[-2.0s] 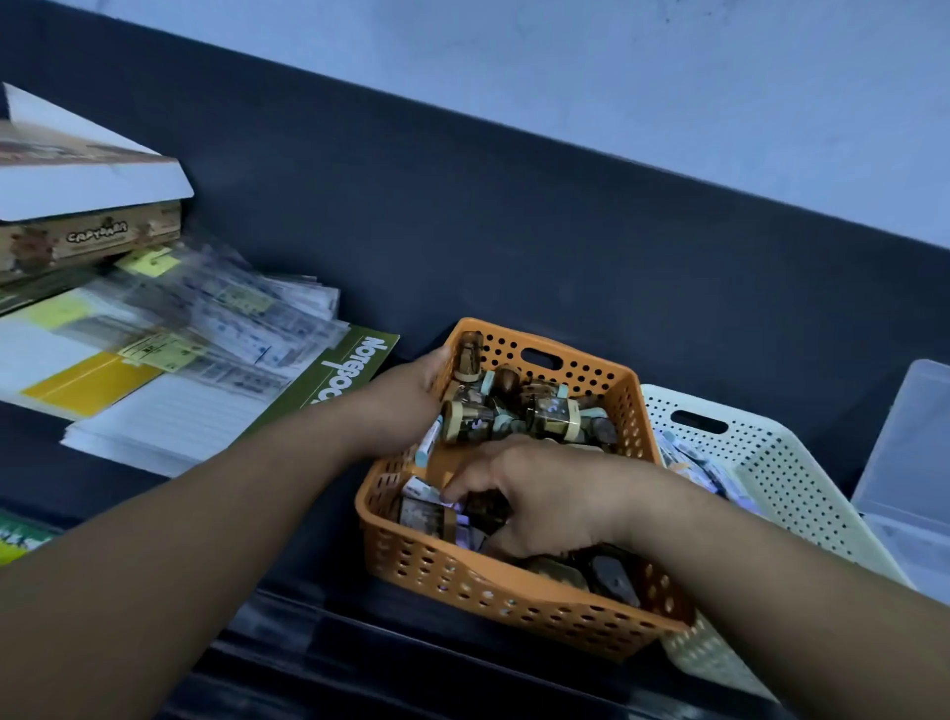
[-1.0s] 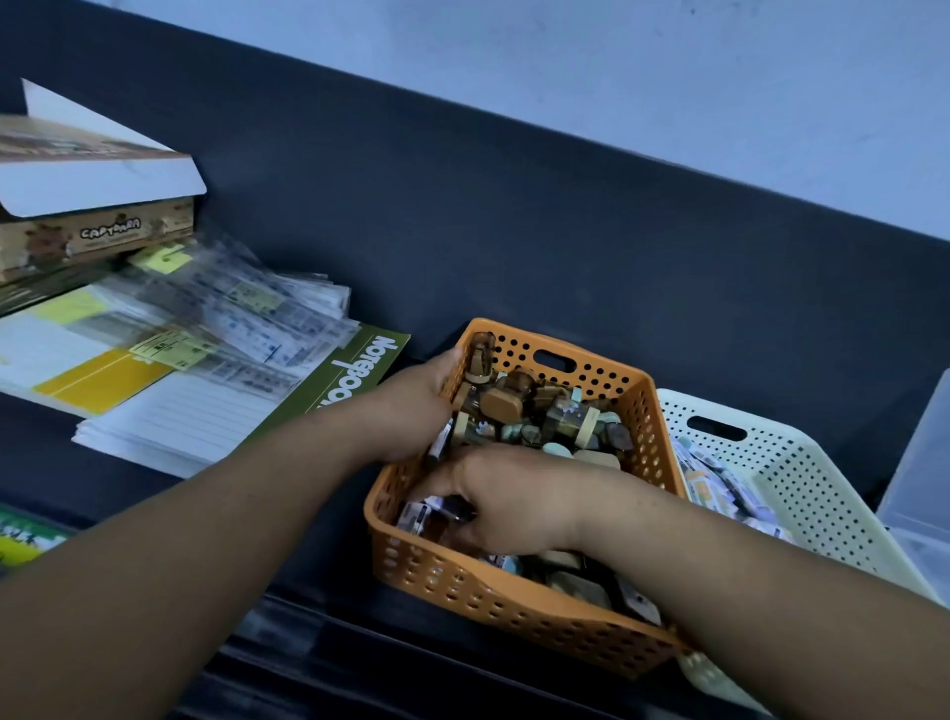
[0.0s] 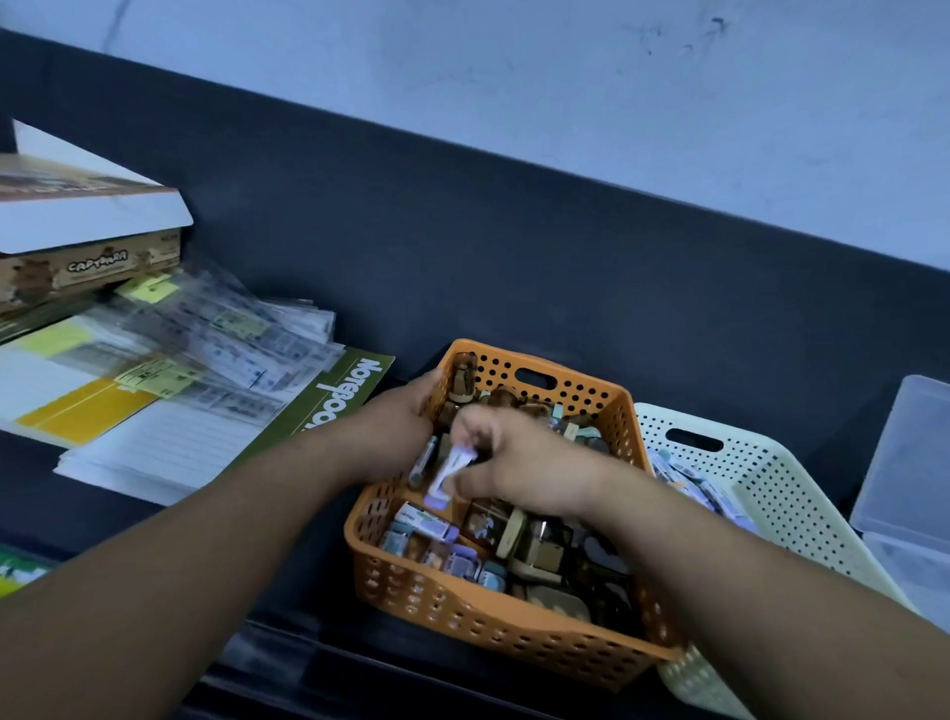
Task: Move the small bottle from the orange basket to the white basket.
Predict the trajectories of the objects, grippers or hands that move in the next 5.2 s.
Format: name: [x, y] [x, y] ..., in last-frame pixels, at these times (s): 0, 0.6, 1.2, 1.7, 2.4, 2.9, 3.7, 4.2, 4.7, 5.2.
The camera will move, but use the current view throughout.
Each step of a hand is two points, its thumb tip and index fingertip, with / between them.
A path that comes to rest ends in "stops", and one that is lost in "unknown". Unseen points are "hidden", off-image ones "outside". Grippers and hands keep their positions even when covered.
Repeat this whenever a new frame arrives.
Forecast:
bunch of small blue and purple packs: [416, 527] [416, 527] [416, 537] [430, 531] [698, 452] hidden hidden hidden hidden hidden
bunch of small white and purple packs: [453, 560] [453, 560] [453, 560] [453, 560] [453, 560] [460, 560] [467, 542] [690, 446] hidden hidden
right hand: [445, 492]/[459, 465] [642, 413]/[653, 397] [420, 554]/[385, 540] [433, 535]/[415, 532] [700, 436]/[700, 435] [476, 562]/[406, 550] [464, 543]/[449, 537] [691, 449]/[688, 448] [485, 466]/[475, 446] [402, 490]/[423, 438]

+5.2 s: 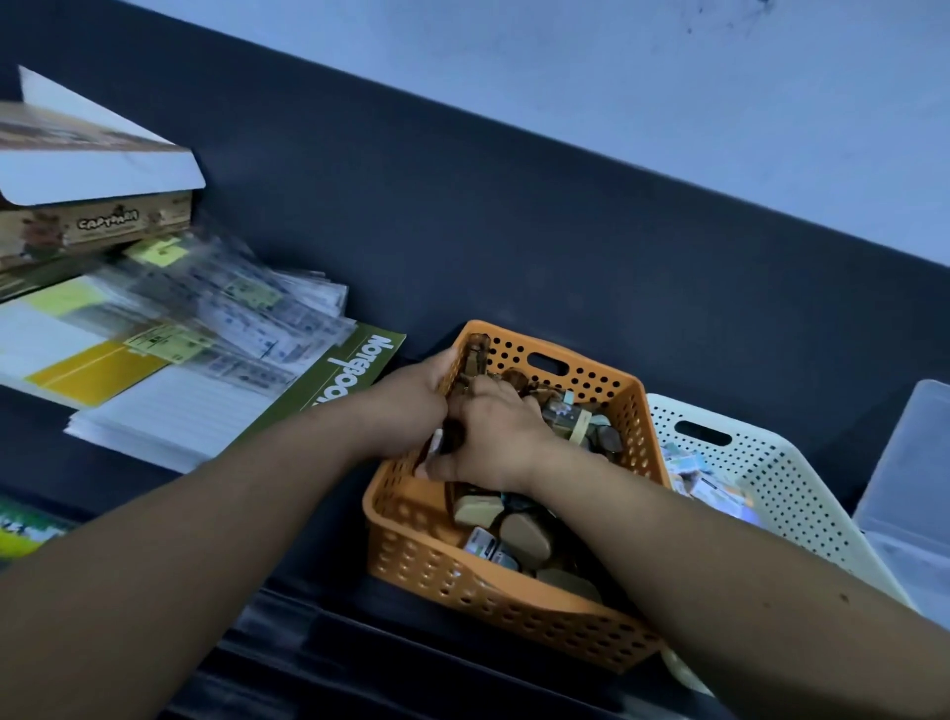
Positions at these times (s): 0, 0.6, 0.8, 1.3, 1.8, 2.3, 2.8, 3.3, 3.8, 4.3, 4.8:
slim white pack with blue tip: [432, 445] [725, 430] [720, 523] hidden hidden hidden hidden hidden hidden hidden hidden
bunch of small pastel packs: [485, 548] [485, 548] [485, 548] [485, 548] [466, 541] [463, 498] [693, 394] hidden hidden hidden hidden
small white and blue pack: hidden hidden hidden hidden hidden [472, 549] [472, 549] [472, 549] [461, 535] [680, 433] hidden
left hand: [439, 402]/[478, 345] [444, 396]/[467, 338] [440, 399]/[468, 341] [445, 390]/[464, 334] [434, 404]/[459, 343] [458, 401]/[475, 341] [463, 404]/[492, 348] [453, 405]/[476, 347] [441, 404]/[473, 347] [468, 405]/[496, 344] [449, 407]/[472, 346]
right hand: [415, 467]/[435, 417] [702, 463]/[717, 404] [683, 467]/[688, 426] [508, 548]/[459, 509] [501, 528]/[426, 517] [469, 530]/[462, 511] [664, 426]/[656, 413] [609, 447]/[607, 403] [481, 530]/[453, 515] [669, 465]/[693, 454] [552, 477]/[531, 473]

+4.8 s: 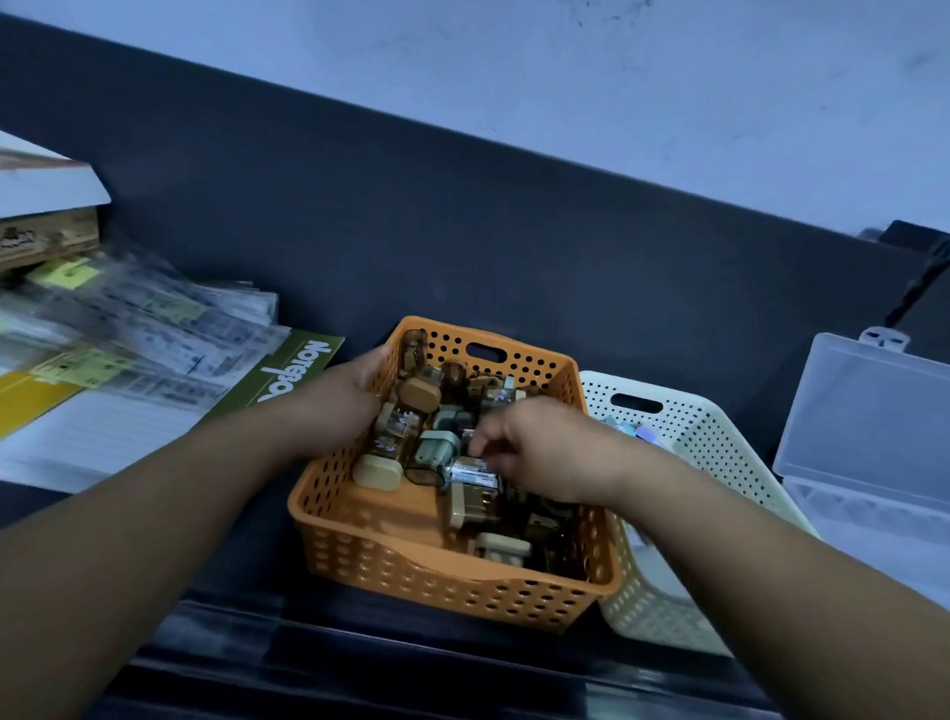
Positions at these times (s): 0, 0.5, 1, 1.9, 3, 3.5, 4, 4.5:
pair of small white and blue packs: [472, 474] [443, 519] [435, 516] [452, 497] hidden hidden hidden hidden
right hand: [489, 459]/[469, 458] [450, 520]/[456, 475] [430, 530]/[457, 489] [460, 502]/[454, 481] [505, 559]/[471, 502] [538, 549]/[472, 494] [520, 551]/[472, 536] [498, 539]/[485, 530]

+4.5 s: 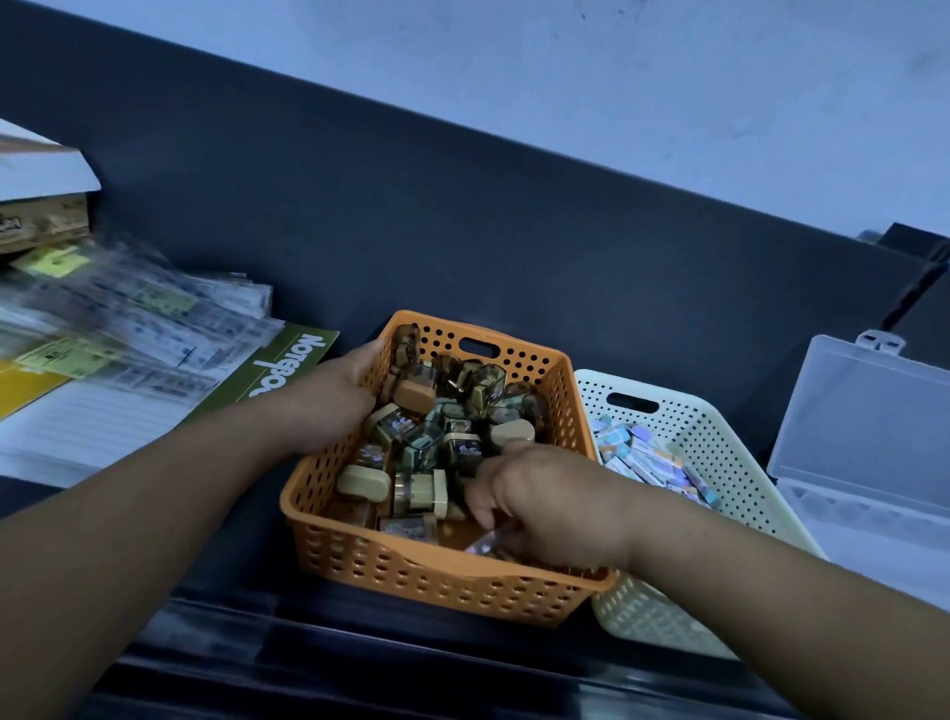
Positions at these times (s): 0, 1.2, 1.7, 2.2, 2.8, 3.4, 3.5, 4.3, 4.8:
orange perforated basket: [450, 466] [451, 466] [454, 466] [452, 465] [458, 468] [462, 473] [463, 472] [464, 478] [465, 481]
small white and lilac pack: hidden [535, 551] [529, 526] hidden hidden hidden hidden hidden hidden
right hand: [491, 537]/[478, 528] [547, 530]/[523, 528] [526, 523]/[517, 502] [545, 417]/[533, 395] [468, 415]/[477, 433] [509, 491]/[496, 422] [515, 492]/[491, 416] [628, 419]/[614, 378] [479, 413]/[492, 344]

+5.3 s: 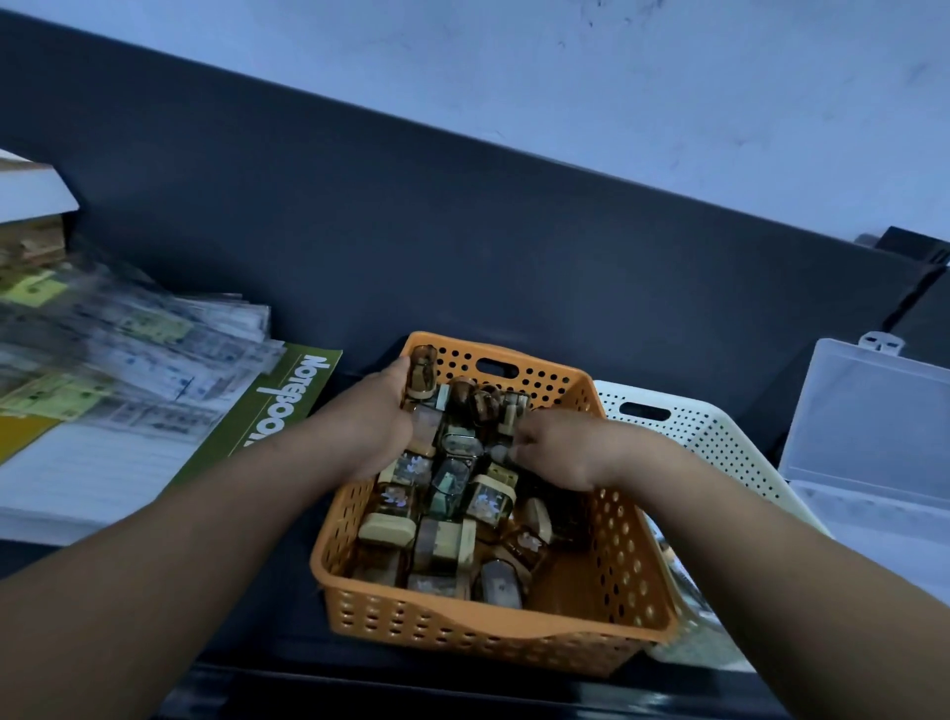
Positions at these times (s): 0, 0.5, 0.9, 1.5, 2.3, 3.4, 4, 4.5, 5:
small green-capped bottle: hidden hidden hidden [553, 487] [553, 487] [544, 463] [549, 426] [549, 426] hidden
small white and teal pack: hidden hidden hidden hidden hidden [568, 504] [559, 496] [581, 435] hidden
right hand: [509, 448]/[514, 454] [505, 407]/[507, 390] [498, 389]/[499, 431] [549, 453]/[512, 437] [560, 455]/[539, 442] [555, 480]/[526, 454] [574, 500]/[521, 481] [573, 444]/[577, 436] [511, 416]/[492, 391]

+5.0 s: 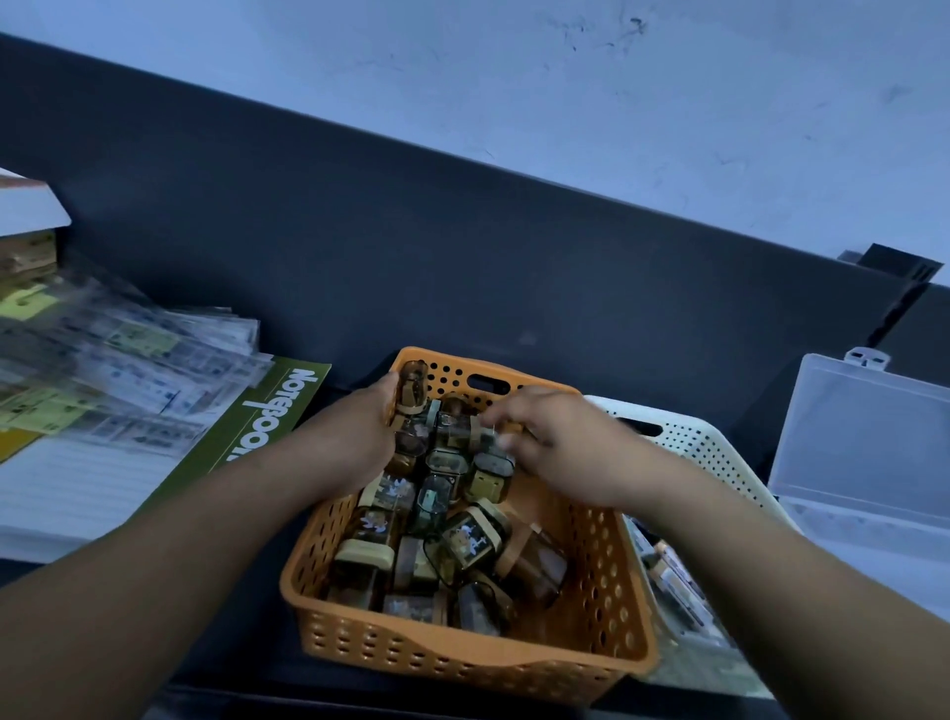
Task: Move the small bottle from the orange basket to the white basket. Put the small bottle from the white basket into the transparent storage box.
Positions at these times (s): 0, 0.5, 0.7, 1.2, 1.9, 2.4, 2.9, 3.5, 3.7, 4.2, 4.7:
orange perforated basket: [472, 527] [477, 528] [476, 528] [477, 528] [475, 523] [472, 519] [496, 507] stops
small white pack with orange end: hidden hidden hidden hidden hidden hidden hidden hidden hidden [807, 501] [853, 502]
small white pack with purple end: hidden hidden hidden hidden hidden hidden hidden hidden [708, 536] [910, 490] [895, 507]
left hand: [382, 428]/[402, 360] [380, 436]/[399, 357] [389, 432]/[404, 359] [383, 426]/[405, 362] [372, 428]/[396, 355] [387, 425]/[397, 356] [543, 457]/[534, 386] [699, 556]/[695, 568] [687, 572]/[682, 556] [808, 481]/[817, 477] [850, 482]/[861, 485]
right hand: [493, 432]/[476, 406] [494, 491]/[500, 504] [481, 443]/[480, 454] [436, 508]/[429, 463] [445, 545]/[438, 446] [491, 510]/[480, 438] [692, 477]/[670, 454] [733, 534]/[728, 525] [720, 540]/[720, 530] [909, 470]/[913, 476] [890, 489]/[904, 498]

